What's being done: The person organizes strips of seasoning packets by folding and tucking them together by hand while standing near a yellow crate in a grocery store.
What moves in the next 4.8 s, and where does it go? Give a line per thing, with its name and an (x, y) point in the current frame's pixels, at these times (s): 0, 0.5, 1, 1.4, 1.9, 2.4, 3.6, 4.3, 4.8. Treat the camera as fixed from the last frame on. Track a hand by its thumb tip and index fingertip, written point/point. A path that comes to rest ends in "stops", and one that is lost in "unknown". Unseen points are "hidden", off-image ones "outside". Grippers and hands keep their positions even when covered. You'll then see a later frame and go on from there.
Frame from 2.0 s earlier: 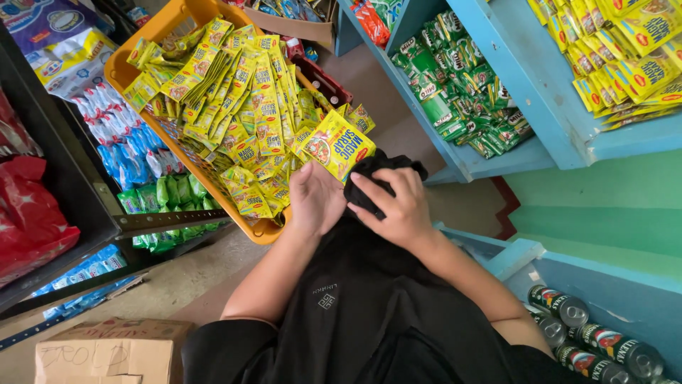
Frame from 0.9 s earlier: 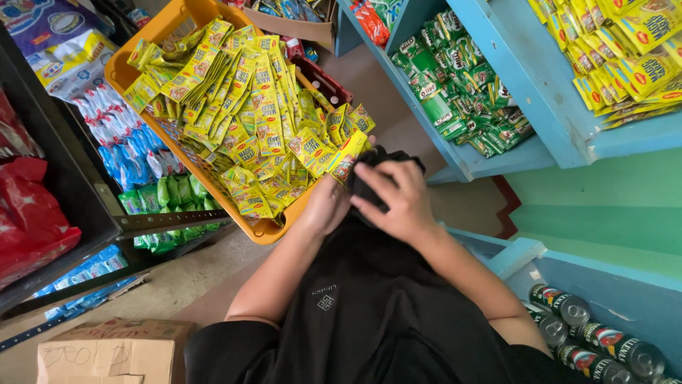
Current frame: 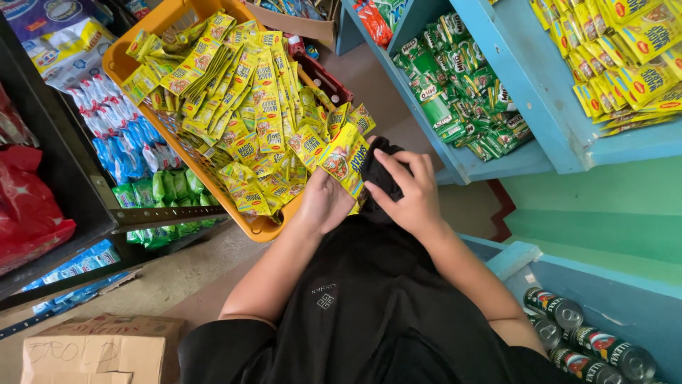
left hand: (333, 154)/(364, 137) (334, 152)/(364, 138) (342, 165)/(356, 146) (351, 168)/(368, 146) (346, 161)/(368, 137) (334, 158)/(358, 131) (313, 170)/(339, 149) (335, 162)/(359, 134) (318, 151)/(352, 128)
right hand: (366, 184)/(373, 151) (357, 200)/(362, 169) (363, 205)/(376, 170) (373, 182)/(387, 150) (360, 193)/(365, 165) (348, 210)/(346, 186) (364, 190)/(373, 164) (344, 211)/(344, 185) (363, 193)/(367, 164)

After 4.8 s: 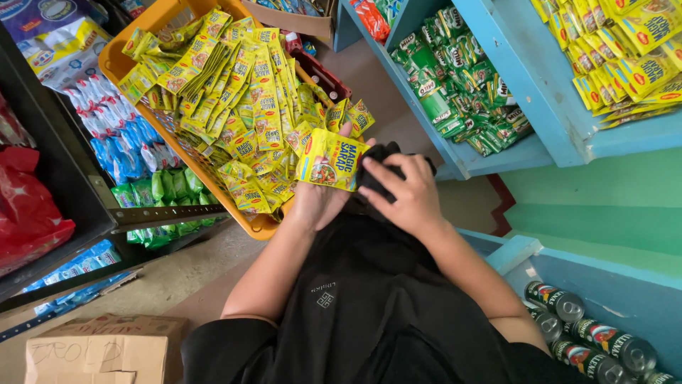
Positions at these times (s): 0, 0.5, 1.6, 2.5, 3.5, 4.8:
strip of yellow Magic Sarap seasoning packets: (330, 160) (333, 162) (345, 139) (344, 140) (337, 143) (358, 188)
black cloth: (386, 171) (386, 169) (377, 173) (377, 171) (377, 172) (246, 109)
left hand: (315, 150)/(349, 125) (315, 148)/(356, 133) (330, 161)/(362, 155) (324, 152)/(361, 148) (321, 142)/(343, 138) (364, 229)/(355, 224)
right hand: (361, 190)/(364, 161) (371, 181)/(375, 153) (347, 196)/(346, 171) (348, 198)/(348, 174) (349, 195)/(347, 173) (358, 147)/(346, 128)

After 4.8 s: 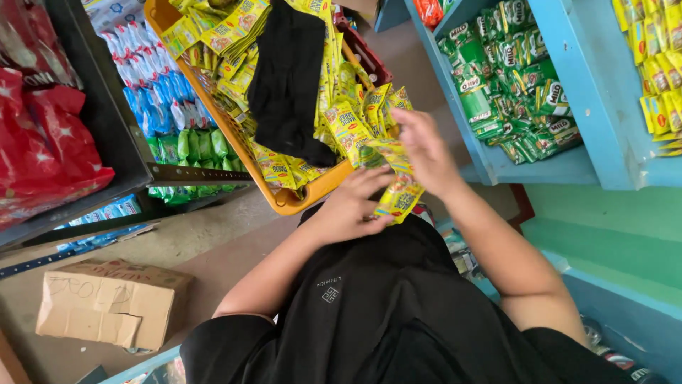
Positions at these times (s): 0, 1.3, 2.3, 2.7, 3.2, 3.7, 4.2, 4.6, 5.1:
strip of yellow Magic Sarap seasoning packets: (394, 176) (403, 165) (404, 183) (403, 184) (397, 180) (370, 177) (359, 174) (362, 180) (388, 168)
left hand: (393, 219)/(384, 212) (387, 169)/(394, 163) (401, 203)/(394, 177) (391, 201)/(396, 194) (384, 192)/(393, 180) (342, 174)/(363, 165) (342, 158)/(356, 153) (337, 164)/(354, 164) (372, 191)/(388, 185)
right hand: (403, 133)/(392, 110) (419, 199)/(423, 197) (424, 205)/(433, 198) (417, 201)/(429, 182) (418, 186)/(422, 186) (421, 170)/(413, 147) (376, 172)/(370, 146) (387, 154)/(376, 141) (409, 141)/(417, 119)

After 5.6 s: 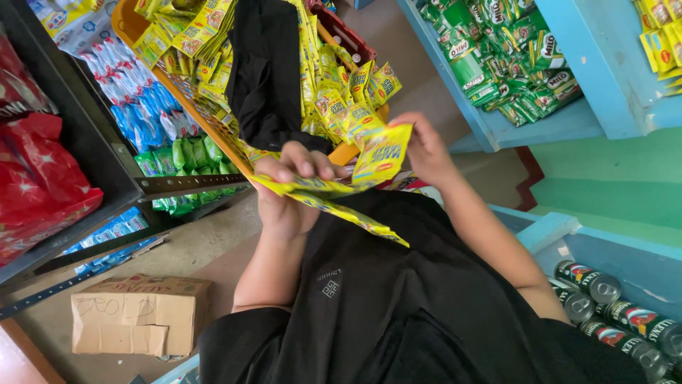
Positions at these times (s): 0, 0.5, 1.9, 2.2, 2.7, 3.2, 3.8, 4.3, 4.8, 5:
strip of yellow Magic Sarap seasoning packets: (362, 176) (347, 190) (386, 169) (383, 173) (394, 168) (380, 178) (373, 181) (377, 176) stops
left hand: (258, 188)/(287, 180) (258, 206)/(289, 197) (331, 208)/(341, 195) (306, 219)/(317, 208) (334, 202)/(345, 191) (326, 206)/(334, 193) (338, 213)/(347, 201) (313, 211)/(321, 198) (308, 211)/(318, 198) (321, 221)/(330, 209)
right hand: (398, 135)/(394, 121) (372, 179)/(366, 168) (400, 131)/(415, 110) (415, 115)/(427, 96) (411, 125)/(422, 105) (402, 132)/(392, 120) (391, 153)/(376, 134) (408, 136)/(398, 110) (406, 153)/(407, 95) (402, 137)/(417, 98)

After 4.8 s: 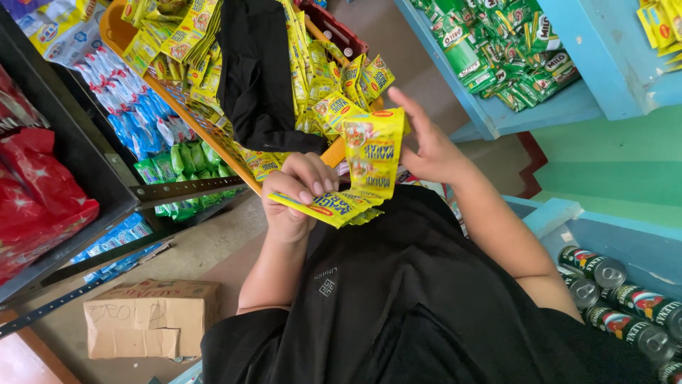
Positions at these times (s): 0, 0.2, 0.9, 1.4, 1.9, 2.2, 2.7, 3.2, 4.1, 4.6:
strip of yellow Magic Sarap seasoning packets: (368, 176) (371, 173) (376, 161) (366, 171) (359, 166) (357, 162) (354, 175) (359, 190) (352, 229) (360, 244)
left hand: (299, 213)/(309, 200) (312, 223)/(321, 210) (348, 181)/(356, 170) (359, 170)/(344, 149) (356, 170)/(341, 156) (353, 171)/(338, 135) (383, 201)/(348, 149) (394, 206)/(352, 168) (359, 255)/(316, 223) (317, 261)/(326, 246)
right hand: (400, 148)/(397, 90) (396, 132)/(408, 92) (384, 139)/(391, 117) (380, 160)/(376, 148) (377, 182)/(377, 152) (382, 169)/(373, 149) (383, 184)/(367, 162) (384, 201)/(361, 166) (379, 149)/(368, 145) (381, 176)/(372, 165)

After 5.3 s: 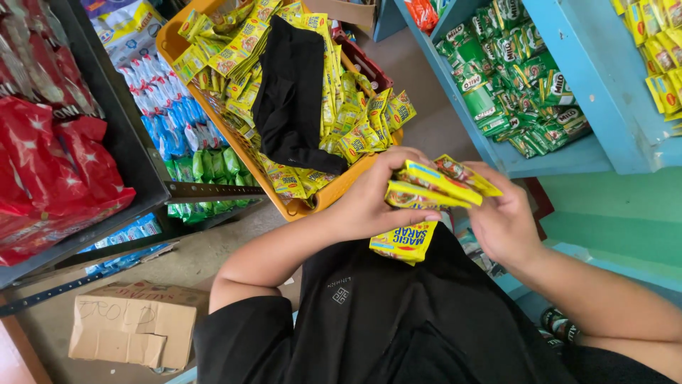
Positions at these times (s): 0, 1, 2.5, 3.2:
strip of yellow Magic Sarap seasoning packets: (426, 197) (405, 194) (378, 171) (377, 185)
left hand: (434, 215)/(419, 163) (424, 227)/(419, 155) (330, 142)/(359, 138) (324, 149)/(368, 146)
right hand: (453, 197)/(458, 172) (430, 226)/(431, 171) (402, 207)/(426, 156) (401, 224)/(402, 178)

